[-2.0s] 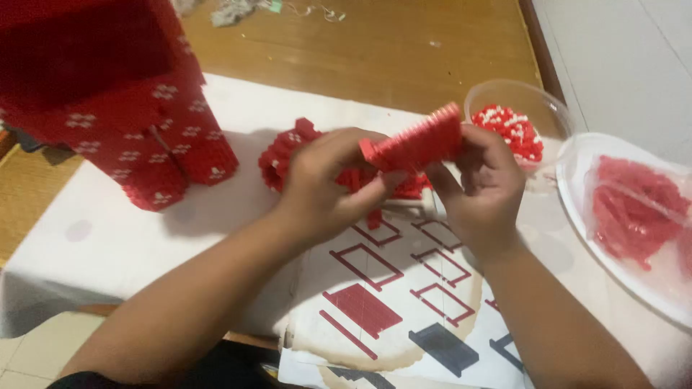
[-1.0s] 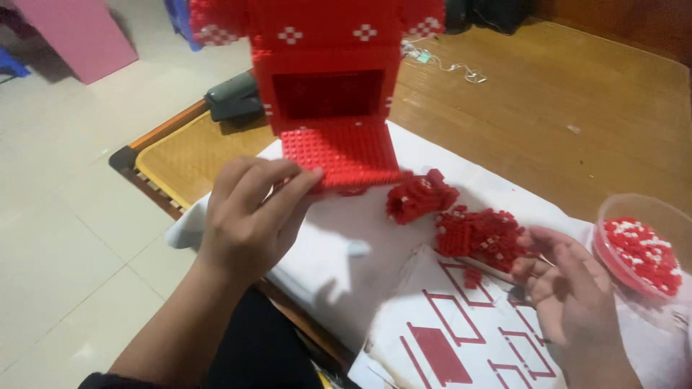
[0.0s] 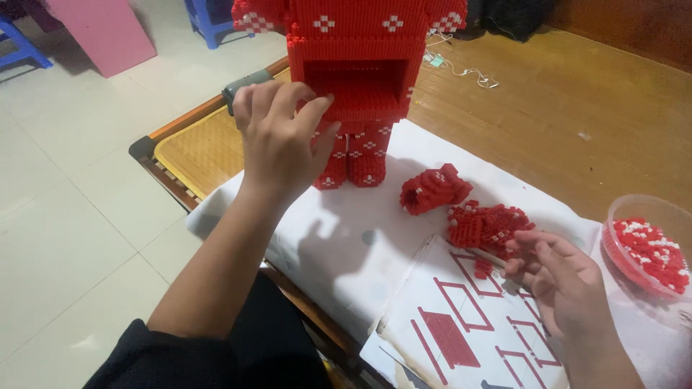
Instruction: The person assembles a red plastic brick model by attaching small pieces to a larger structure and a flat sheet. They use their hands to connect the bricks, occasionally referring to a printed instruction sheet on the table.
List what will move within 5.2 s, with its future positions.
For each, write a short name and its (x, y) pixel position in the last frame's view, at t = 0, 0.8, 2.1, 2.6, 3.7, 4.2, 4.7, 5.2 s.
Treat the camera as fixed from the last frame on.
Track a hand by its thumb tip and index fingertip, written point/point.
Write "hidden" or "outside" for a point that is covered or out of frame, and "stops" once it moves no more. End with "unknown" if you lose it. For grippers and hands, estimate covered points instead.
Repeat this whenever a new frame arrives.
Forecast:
left hand: (330, 117)/(324, 103) (365, 158)/(363, 165) (359, 113)/(362, 131) (360, 110)/(366, 122) (364, 126)/(373, 133) (368, 143)/(368, 122) (362, 149)/(353, 95) (354, 145)/(332, 95)
right hand: (539, 246)/(520, 240) (530, 249)/(511, 244) (524, 250)/(505, 245) (523, 252)/(504, 246) (522, 252)/(503, 246) (524, 252)/(505, 247) (524, 253)/(505, 245) (590, 248)/(552, 231)

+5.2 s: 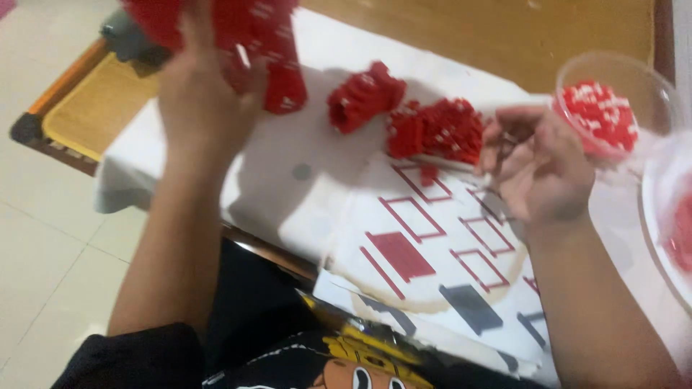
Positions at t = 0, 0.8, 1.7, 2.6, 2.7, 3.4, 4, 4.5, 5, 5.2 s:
left hand: (256, 62)/outside (232, 35)/(225, 22) (180, 43)/(183, 15) (244, 27)/outside (240, 29)/outside (242, 22)/outside (227, 39)/(220, 14) (214, 46)/outside (223, 39)/outside (308, 141)/(310, 133)
right hand: (541, 129)/(500, 119) (565, 120)/(527, 114) (562, 120)/(520, 114) (552, 122)/(511, 117) (552, 124)/(512, 118) (551, 124)/(513, 119) (558, 121)/(518, 115) (555, 121)/(516, 117) (554, 124)/(516, 119) (543, 126)/(509, 121)

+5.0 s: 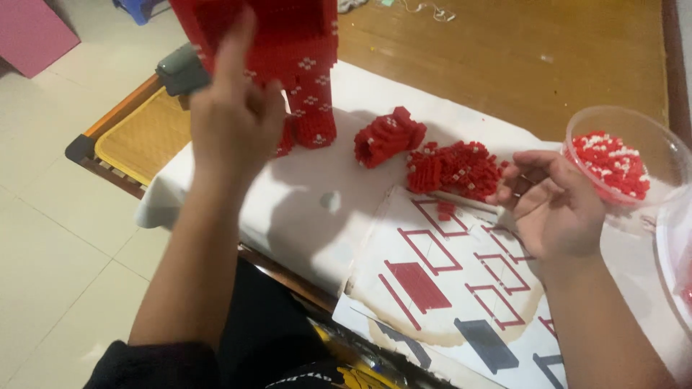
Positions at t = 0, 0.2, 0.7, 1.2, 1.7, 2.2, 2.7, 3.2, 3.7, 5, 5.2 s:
left hand: (267, 84)/(244, 20) (332, 171)/(334, 165) (286, 74)/(280, 45) (270, 55)/(280, 47) (277, 64)/(280, 38) (266, 52)/(280, 40) (283, 70)/(282, 28) (251, 71)/(244, 46) (250, 71)/(250, 65) (271, 63)/(287, 82) (254, 40)/(279, 72)
right hand: (556, 167)/(521, 161) (546, 168)/(514, 163) (547, 167)/(516, 161) (548, 166)/(516, 161) (542, 168)/(511, 163) (539, 168)/(510, 163) (540, 171)/(510, 163) (535, 171)/(507, 163) (537, 171)/(508, 164) (534, 176)/(504, 166) (530, 177)/(502, 168)

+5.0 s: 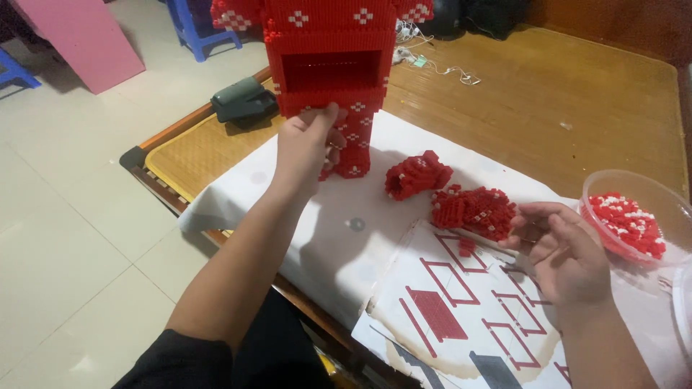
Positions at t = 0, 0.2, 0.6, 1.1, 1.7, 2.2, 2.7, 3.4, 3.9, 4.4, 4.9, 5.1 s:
flat red brick panel: (330, 91) (330, 92) (331, 91) (332, 93) (342, 129) (503, 165) (495, 185) (452, 266) stops
small red brick: (466, 246) (466, 246) (466, 246) (466, 246) (466, 246) (466, 246) (487, 232) (520, 211) (508, 211) (512, 224) (509, 230) (510, 232)
left hand: (334, 103)/(342, 119) (325, 84)/(337, 110) (328, 86)/(336, 111) (327, 92)/(333, 117) (338, 139)/(335, 156) (494, 151)/(506, 137) (484, 164)/(494, 161) (486, 256)/(490, 254) (505, 211)/(506, 202) (508, 229)/(500, 215) (508, 231)/(498, 220) (507, 231)/(500, 221)
right hand: (554, 222)/(526, 211) (550, 223)/(524, 212) (554, 222)/(526, 211) (549, 222)/(522, 211) (548, 222)/(523, 212) (519, 224)/(515, 225) (464, 243)/(462, 237) (529, 210)/(523, 203) (510, 216)/(512, 204) (511, 220)/(518, 217) (503, 223)/(517, 224) (504, 225)/(519, 226)

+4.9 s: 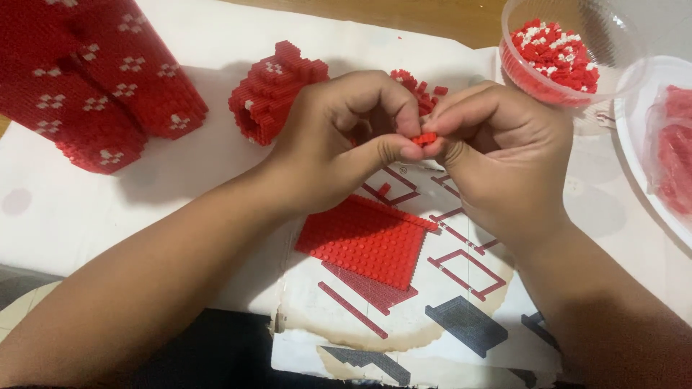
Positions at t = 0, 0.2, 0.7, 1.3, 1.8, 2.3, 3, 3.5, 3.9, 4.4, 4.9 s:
flat red brick panel: (363, 240) (363, 240) (363, 240) (376, 250) (389, 182) (379, 146) (392, 140) (395, 135) (405, 130) (412, 136) (334, 93)
small red brick: (427, 138) (430, 140) (444, 120) (485, 65) (493, 64) (461, 81) (457, 88) (443, 92) (452, 83) (458, 76) (505, 50)
narrow red brick: (417, 142) (419, 143) (421, 128) (415, 190) (415, 194) stops
left hand: (427, 150)/(408, 138) (425, 153)/(410, 139) (427, 140)/(411, 124) (405, 254)/(393, 216) (396, 112)/(426, 103) (397, 93)/(388, 110) (393, 111)/(400, 76) (386, 103)/(395, 78) (393, 95)/(401, 69) (393, 86)/(408, 83) (318, 46)/(343, 56)
right hand: (417, 133)/(436, 130) (419, 137)/(439, 133) (437, 129)/(453, 112) (489, 59)/(478, 56) (504, 47)/(480, 56) (462, 80)/(463, 73) (462, 89)/(469, 78) (438, 93)/(455, 75) (448, 86)/(456, 73) (456, 83)/(459, 68) (507, 58)/(508, 46)

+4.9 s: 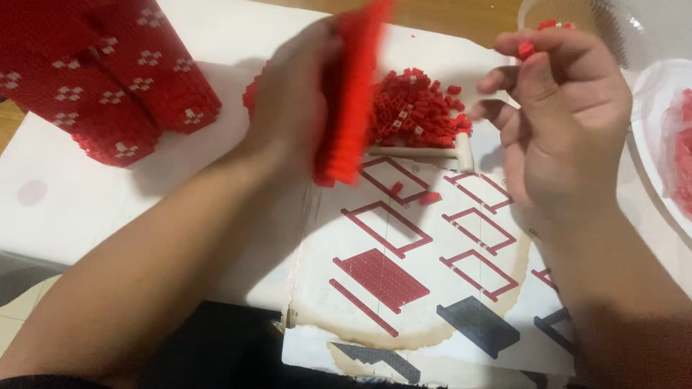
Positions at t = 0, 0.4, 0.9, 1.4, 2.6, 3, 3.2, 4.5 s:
flat red brick panel: (353, 92) (313, 91) (370, 106) (412, 107) (377, 49) (383, 50) (383, 40) (396, 212)
small red brick: (526, 51) (381, 217) (466, 79) (487, 70) hidden hidden hidden hidden
small red brick cluster: hidden hidden hidden hidden hidden hidden (428, 140) (427, 108)
left hand: (336, 44)/(361, 54) (311, 21)/(373, 18) (337, 61)/(353, 58) (388, 59)/(402, 59) outside/(361, 12) (369, 42)/(358, 11) (362, 25)/(359, 5) (422, 122)/(416, 116)
right hand: (531, 59)/(530, 47) (383, 220)/(377, 217) (467, 85)/(467, 74) (487, 72)/(498, 58) (424, 149)/(434, 141) (412, 177)/(434, 164) (422, 147)/(434, 143) (436, 113)/(437, 97)

